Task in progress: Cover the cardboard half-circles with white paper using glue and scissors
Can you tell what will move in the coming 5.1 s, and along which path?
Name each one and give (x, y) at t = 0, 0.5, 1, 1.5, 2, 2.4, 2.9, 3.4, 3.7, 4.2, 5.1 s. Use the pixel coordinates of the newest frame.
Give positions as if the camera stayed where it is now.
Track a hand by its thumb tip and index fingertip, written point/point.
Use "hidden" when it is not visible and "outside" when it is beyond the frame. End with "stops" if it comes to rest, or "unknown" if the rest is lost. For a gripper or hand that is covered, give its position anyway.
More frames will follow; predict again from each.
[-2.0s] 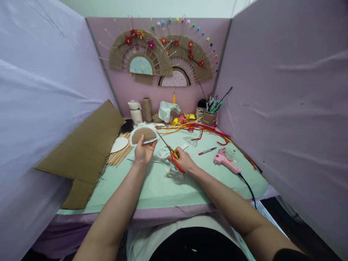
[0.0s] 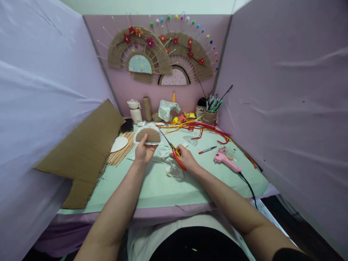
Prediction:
right hand: (170, 154)/(177, 154) (170, 154)/(178, 154) (170, 154)/(178, 153) (171, 153)/(179, 154) (172, 154)/(178, 154) (172, 154)/(178, 154) (173, 155)/(179, 153) (172, 154)/(180, 153) (173, 153)/(180, 154) (172, 153)/(180, 154) (182, 150)/(185, 149)

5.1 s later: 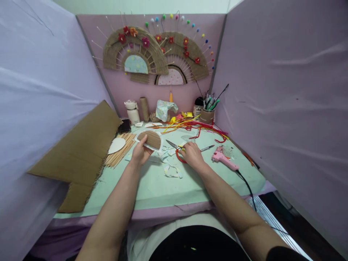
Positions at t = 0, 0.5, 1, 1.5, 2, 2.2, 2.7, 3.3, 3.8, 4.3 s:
red and yellow handled scissors: (179, 150) (182, 151) (180, 151) (181, 151) (180, 183) (178, 184) (174, 181) (173, 179) stops
left hand: (148, 136)/(150, 132) (151, 137)/(154, 135) (147, 136)/(150, 134) (138, 135)/(139, 133) (143, 136)/(145, 135) stops
right hand: (180, 150)/(183, 149) (220, 160)/(228, 156) (188, 156)/(189, 156) (187, 157)/(189, 155) (182, 190)/(184, 185) (179, 190)/(183, 187) (175, 185)/(181, 184) (173, 182)/(179, 183) stops

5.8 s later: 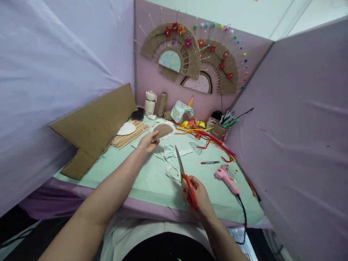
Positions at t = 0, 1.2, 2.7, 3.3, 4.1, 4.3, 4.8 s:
cardboard half-circle with white paper backing: (163, 130) (168, 133) (164, 130) (167, 133) (176, 144) (178, 148) (179, 150)
red and yellow handled scissors: (185, 178) (184, 178) (187, 175) (192, 168) stops
pink hot glue gun: (226, 178) (226, 178) (226, 178) (226, 178) (228, 156) (205, 156) (201, 154)
left hand: (159, 132)/(156, 131) (169, 137)/(169, 134) (165, 134)/(165, 130) (167, 135)/(168, 130) (178, 145)/(178, 144) (179, 148)/(179, 148) (181, 151)/(181, 152)
right hand: (182, 178)/(184, 183) (181, 177)/(183, 182) (183, 178)/(189, 181) (204, 167)/(206, 164) (225, 163)/(219, 161) (206, 162)/(197, 161) (200, 162)/(193, 160)

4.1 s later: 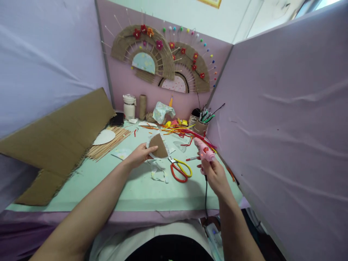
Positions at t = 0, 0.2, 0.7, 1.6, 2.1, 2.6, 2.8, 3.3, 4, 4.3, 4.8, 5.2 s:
cardboard half-circle with white paper backing: (158, 146) (161, 150) (161, 152) (161, 153) (161, 152) (160, 150) (160, 149) (158, 147) (156, 145) (156, 144) (155, 144) (155, 141)
pink hot glue gun: (204, 151) (184, 154) (181, 153) (180, 154) (179, 155) (179, 157) (179, 157) (178, 159) (178, 160) (178, 161) (179, 162) (188, 160)
left hand: (159, 147)/(160, 146) (161, 150)/(162, 150) (163, 153)/(164, 154) (163, 153)/(163, 155) (163, 152)/(163, 153) (162, 151)/(162, 153) (161, 151)/(161, 152) (159, 148)/(160, 149) (158, 145)/(158, 147) (157, 145)/(158, 146) (157, 144)/(157, 144) (155, 142)/(156, 140)
right hand: (203, 158)/(199, 157) (186, 160)/(179, 160) (181, 161)/(176, 160) (181, 161)/(177, 160) (181, 163)/(176, 161) (181, 164)/(176, 166) (181, 165)/(176, 166) (180, 166)/(176, 169) (181, 167)/(176, 172) (181, 168)/(176, 172) (182, 168)/(177, 170) (190, 165)/(188, 167)

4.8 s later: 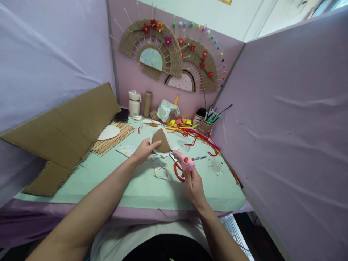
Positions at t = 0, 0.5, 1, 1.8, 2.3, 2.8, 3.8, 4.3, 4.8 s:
cardboard half-circle with white paper backing: (160, 141) (160, 139) (160, 139) (164, 144) (162, 141) (160, 141) (165, 150) (167, 153) (166, 153)
pink hot glue gun: (184, 161) (194, 160) (212, 169) (216, 173) stops
left hand: (162, 142)/(161, 142) (160, 139)/(161, 137) (159, 141)/(162, 138) (165, 147)/(166, 146) (163, 142)/(165, 141) (163, 142)/(163, 141) (168, 152)/(166, 153) (169, 155)/(166, 156) (169, 155)/(165, 156)
right hand: (187, 168)/(181, 169) (195, 165)/(192, 167) (210, 163)/(213, 158) (170, 138)/(168, 145) (175, 136)/(169, 143) (170, 142)/(167, 145) (169, 142)/(169, 148) stops

